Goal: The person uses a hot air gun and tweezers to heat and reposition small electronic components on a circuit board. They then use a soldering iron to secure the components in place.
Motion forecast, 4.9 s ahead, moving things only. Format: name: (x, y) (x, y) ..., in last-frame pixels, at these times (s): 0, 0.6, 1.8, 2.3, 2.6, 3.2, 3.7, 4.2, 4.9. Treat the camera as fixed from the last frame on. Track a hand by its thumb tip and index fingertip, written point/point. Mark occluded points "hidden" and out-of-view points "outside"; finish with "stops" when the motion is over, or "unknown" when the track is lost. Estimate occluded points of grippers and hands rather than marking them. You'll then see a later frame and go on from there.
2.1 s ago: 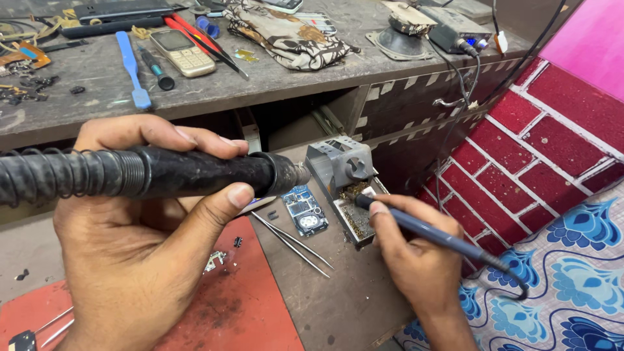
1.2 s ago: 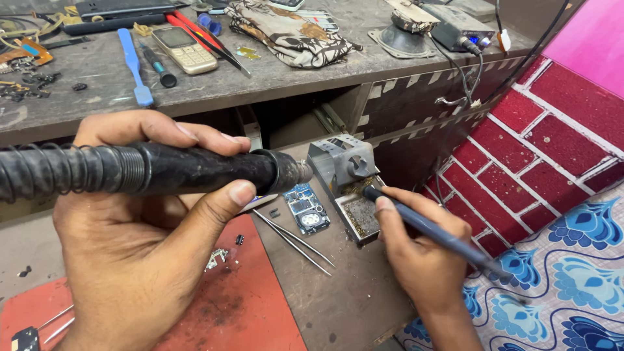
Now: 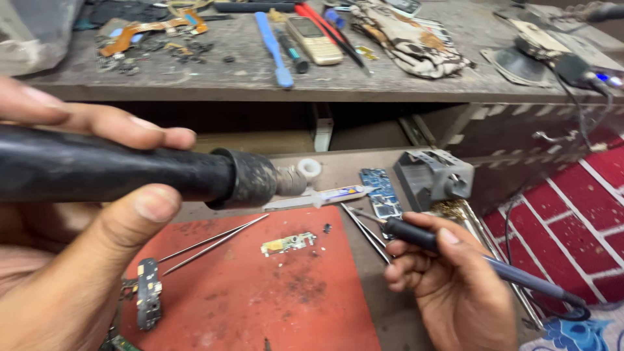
black hot air gun: (112, 170) (166, 222) (81, 242) (85, 248) stops
blue-handled soldering iron: (468, 258) (420, 286) (368, 278) (368, 280) (368, 281) (368, 280) (368, 281) (366, 283) (360, 290)
left hand: (175, 190)/(72, 109) (201, 240)/(156, 178) (140, 251)/(66, 175) (141, 258)/(71, 184) stops
right hand: (452, 238)/(413, 222) (352, 274)/(351, 253) (303, 268)/(304, 251) (303, 273)/(306, 256) (303, 272)/(305, 257) (303, 271)/(305, 255) (302, 274)/(305, 257) (301, 273)/(303, 255) (298, 276)/(300, 256)

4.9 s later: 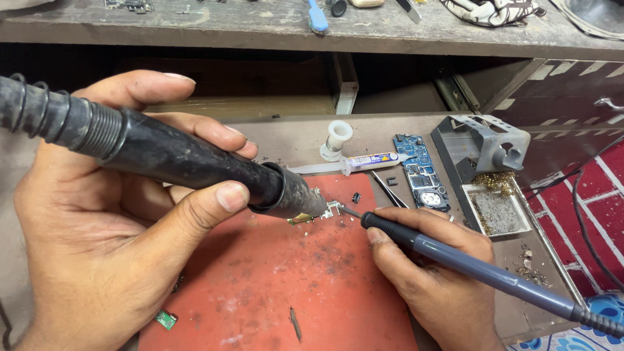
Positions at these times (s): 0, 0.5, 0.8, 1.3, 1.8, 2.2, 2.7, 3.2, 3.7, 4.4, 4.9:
left hand: (241, 183)/(178, 79) (240, 185)/(177, 77) (238, 184)/(175, 76) (233, 181)/(174, 75) (237, 183)/(176, 71) (241, 181)/(173, 69) (238, 181)/(168, 70) (238, 182)/(167, 71) (237, 180)/(164, 67) (237, 180)/(161, 65) (236, 179)/(160, 63)

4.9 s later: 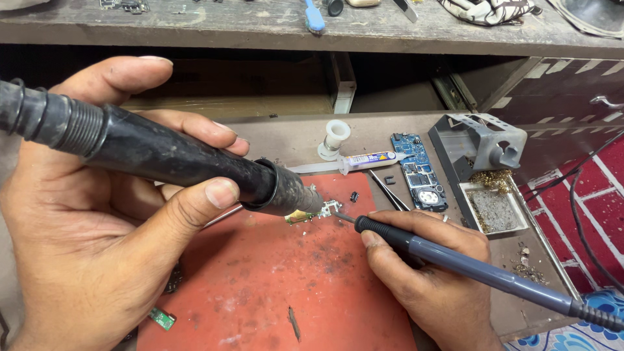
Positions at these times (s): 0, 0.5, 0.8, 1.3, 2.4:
black hot air gun: (177, 156) (177, 158) (178, 158) (178, 160) (163, 158)
left hand: (232, 181)/(154, 65) (232, 181)/(155, 67) (234, 180)/(155, 66) (233, 183)/(154, 67) (219, 185)/(139, 59)

